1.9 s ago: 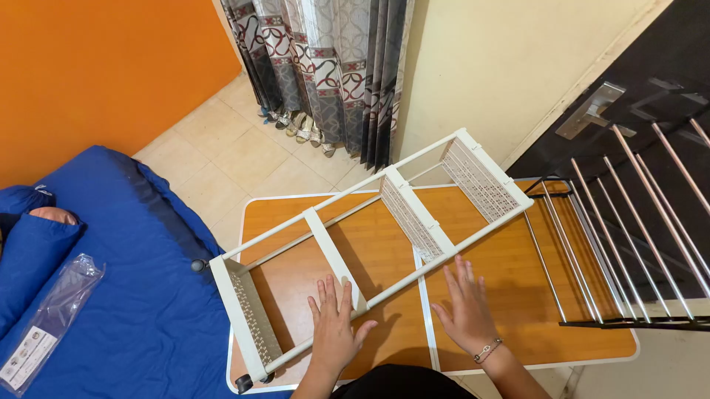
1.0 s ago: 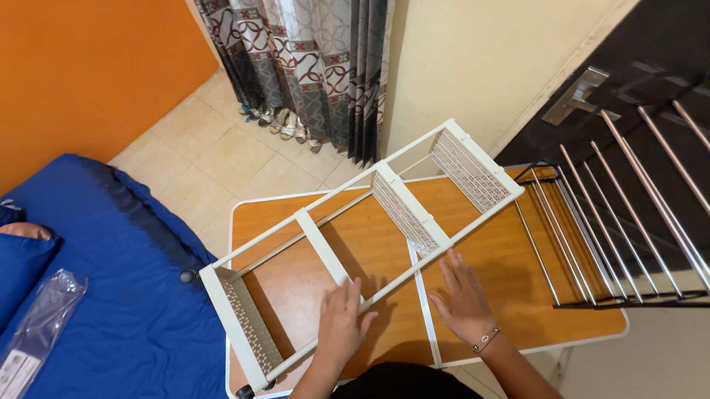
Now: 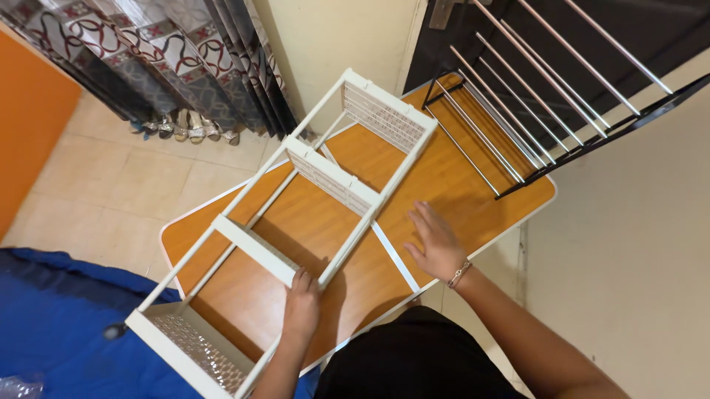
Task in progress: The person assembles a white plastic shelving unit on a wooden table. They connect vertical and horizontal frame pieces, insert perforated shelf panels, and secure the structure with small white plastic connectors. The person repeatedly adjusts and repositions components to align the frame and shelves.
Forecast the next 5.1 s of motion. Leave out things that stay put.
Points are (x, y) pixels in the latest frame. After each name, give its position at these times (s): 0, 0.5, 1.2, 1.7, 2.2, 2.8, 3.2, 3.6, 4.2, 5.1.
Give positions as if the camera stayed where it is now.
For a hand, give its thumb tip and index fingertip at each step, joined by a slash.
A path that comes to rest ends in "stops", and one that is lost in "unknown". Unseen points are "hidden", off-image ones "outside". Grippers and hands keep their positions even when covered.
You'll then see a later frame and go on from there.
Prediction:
white plastic shelving cart: (294, 227) (288, 264) (285, 264) (284, 259) (284, 271) (281, 267) (277, 260) stops
small white plastic hook clip: (410, 109) (410, 109) (410, 109) (410, 109) (410, 109) (454, 197) (452, 197) (469, 183) (465, 189) (461, 189)
left hand: (316, 291)/(316, 285) (275, 352)/(278, 342) (423, 267)/(403, 226) (422, 263)/(413, 241) (424, 264)/(412, 250) (423, 265)/(413, 248) (425, 264)/(420, 239) (423, 266)/(419, 242) (421, 271)/(419, 244) (428, 260)/(432, 235)
right hand: (406, 244)/(411, 211) (438, 211)/(447, 180) (443, 222)/(444, 197) (440, 215)/(447, 193) (433, 207)/(441, 197) (435, 209)/(441, 197) (437, 208)/(441, 197) (458, 200)/(460, 184) (461, 201)/(455, 189) (455, 200)/(452, 188)

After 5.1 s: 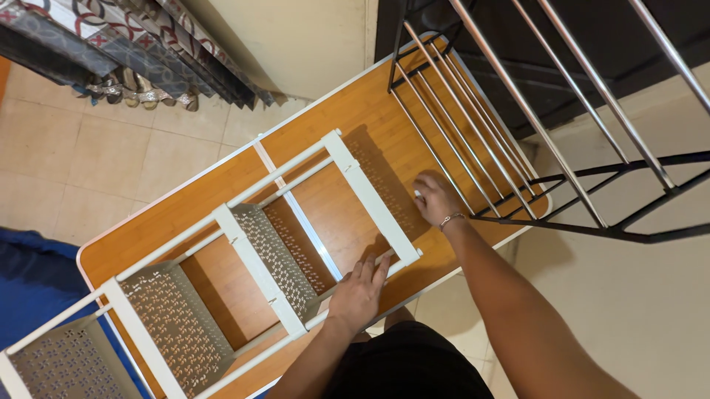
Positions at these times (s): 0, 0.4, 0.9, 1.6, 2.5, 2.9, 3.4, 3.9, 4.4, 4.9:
small white plastic hook clip: (349, 167) (349, 167) (360, 160) (352, 159) (406, 160) hidden hidden hidden hidden hidden
left hand: (376, 287)/(383, 255) (377, 255)/(362, 225) (348, 190)/(335, 139) (349, 181)/(338, 140) (348, 187)/(337, 142) (347, 187)/(337, 141) (346, 188)/(336, 140) (330, 183)/(315, 147) (244, 247)/(225, 224) (229, 238)/(224, 213)
right hand: (417, 200)/(414, 186) (377, 174)/(379, 153) (354, 167)/(362, 151) (347, 164)/(355, 152) (407, 172)/(406, 152) (411, 201)/(400, 187) (415, 198)/(400, 181) (396, 185)/(392, 165) (330, 224)/(321, 203) (279, 229)/(280, 207)

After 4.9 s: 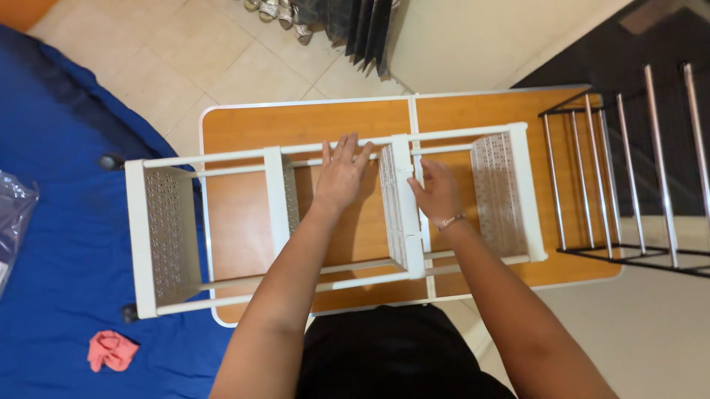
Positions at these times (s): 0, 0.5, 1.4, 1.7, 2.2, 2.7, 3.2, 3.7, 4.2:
small white plastic hook clip: (406, 168) (402, 174) (406, 175) (405, 171) (406, 170) (420, 168) (518, 204) (508, 223) (512, 221)
left hand: (357, 169)/(368, 144) (364, 168)/(367, 140) (359, 169)/(367, 144) (361, 170)/(366, 143) (361, 170)/(366, 143) (350, 174)/(351, 144) (355, 181)/(351, 152) (468, 217)/(476, 171) (513, 245)/(510, 198)
right hand: (410, 182)/(421, 163) (389, 176)/(402, 166) (391, 175)/(397, 164) (392, 173)/(398, 164) (392, 172)/(401, 163) (409, 176)/(421, 159) (501, 211)/(511, 196) (496, 230)/(500, 215) (504, 226)/(501, 213)

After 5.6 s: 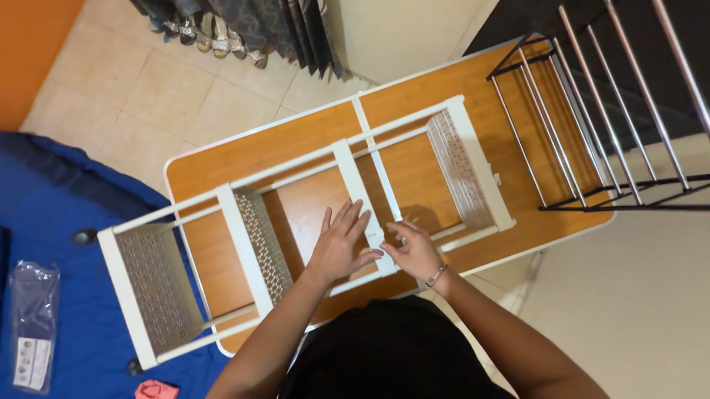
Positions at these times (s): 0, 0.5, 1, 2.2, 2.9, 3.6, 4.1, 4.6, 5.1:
small white plastic hook clip: (375, 235) (379, 243) (377, 237) (488, 210) (516, 211) (510, 202) hidden hidden hidden
left hand: (381, 259)/(367, 213) (377, 263)/(364, 213) (376, 264)/(363, 214) (432, 244)/(420, 191) (511, 231)/(497, 181) (507, 235)/(491, 174) (400, 223)/(392, 188) (259, 270)/(239, 248) (266, 280)/(242, 263)
right hand: (382, 245)/(385, 224) (371, 240)/(385, 227) (369, 237)/(380, 226) (469, 216)/(477, 199) (506, 223)/(502, 209) (508, 213)/(502, 196) (456, 214)/(455, 200) (336, 254)/(333, 238) (362, 230)/(352, 211)

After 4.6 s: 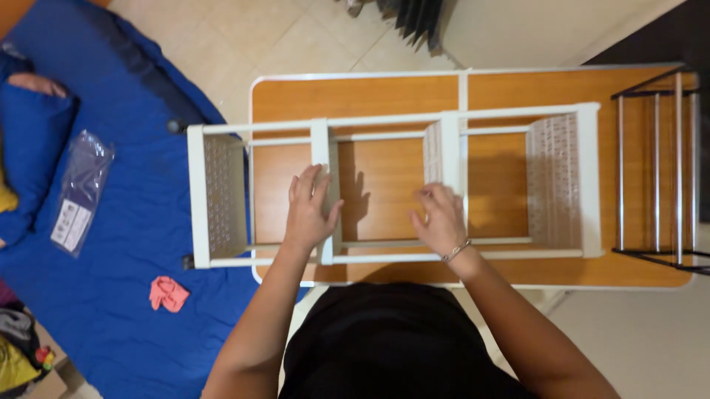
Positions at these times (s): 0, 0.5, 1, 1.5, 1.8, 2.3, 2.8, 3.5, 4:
white plastic shelving cart: (388, 188) (388, 185) (374, 180) (411, 191) (411, 191) (430, 190) (412, 187) (413, 196) (430, 201)
left hand: (339, 204)/(329, 177) (336, 216)/(316, 193) (327, 205)/(316, 194) (365, 203)/(350, 174) (491, 245)/(496, 209) (539, 272)/(552, 239) (537, 267)/(550, 235) (550, 291)/(548, 249) (557, 304)/(552, 245)
right hand: (414, 214)/(417, 197) (442, 200)/(442, 177) (426, 195)/(435, 172) (508, 231)/(514, 216) (546, 256)/(544, 244) (527, 263)/(523, 253) (529, 261)/(526, 252) (532, 284)/(526, 275) (542, 293)/(533, 274)

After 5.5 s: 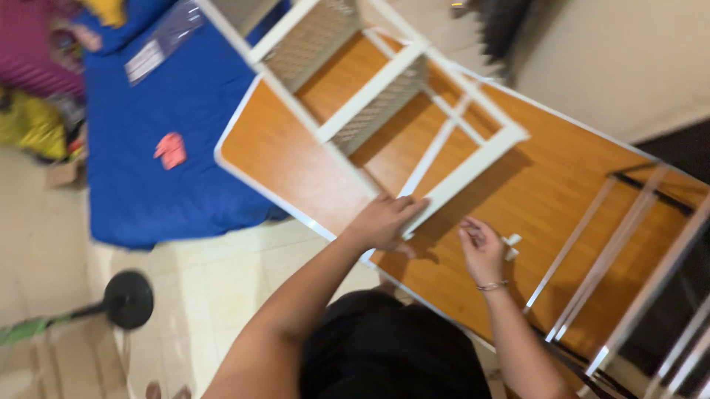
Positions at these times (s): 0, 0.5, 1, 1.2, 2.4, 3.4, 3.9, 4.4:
white plastic shelving cart: (338, 72) (343, 70) (355, 60) (357, 59) (376, 63) (379, 61) (361, 75) (371, 61)
small white end cap: (526, 136) (526, 136) (526, 150) (527, 149) (547, 206) (538, 219) (534, 225) (534, 225)
left hand: (408, 261)/(426, 199) (470, 191)/(475, 150) (505, 175)/(521, 132) (504, 177)/(521, 132) (505, 173)/(535, 140) (493, 173)/(512, 148) (400, 258)/(432, 225) (441, 227)/(471, 190)
right hand: (464, 233)/(468, 221) (507, 196)/(522, 183) (516, 159)/(520, 150) (517, 160)/(520, 151) (535, 215)/(543, 212) (512, 234)/(523, 220) (442, 266)/(448, 247) (446, 227)/(455, 215)

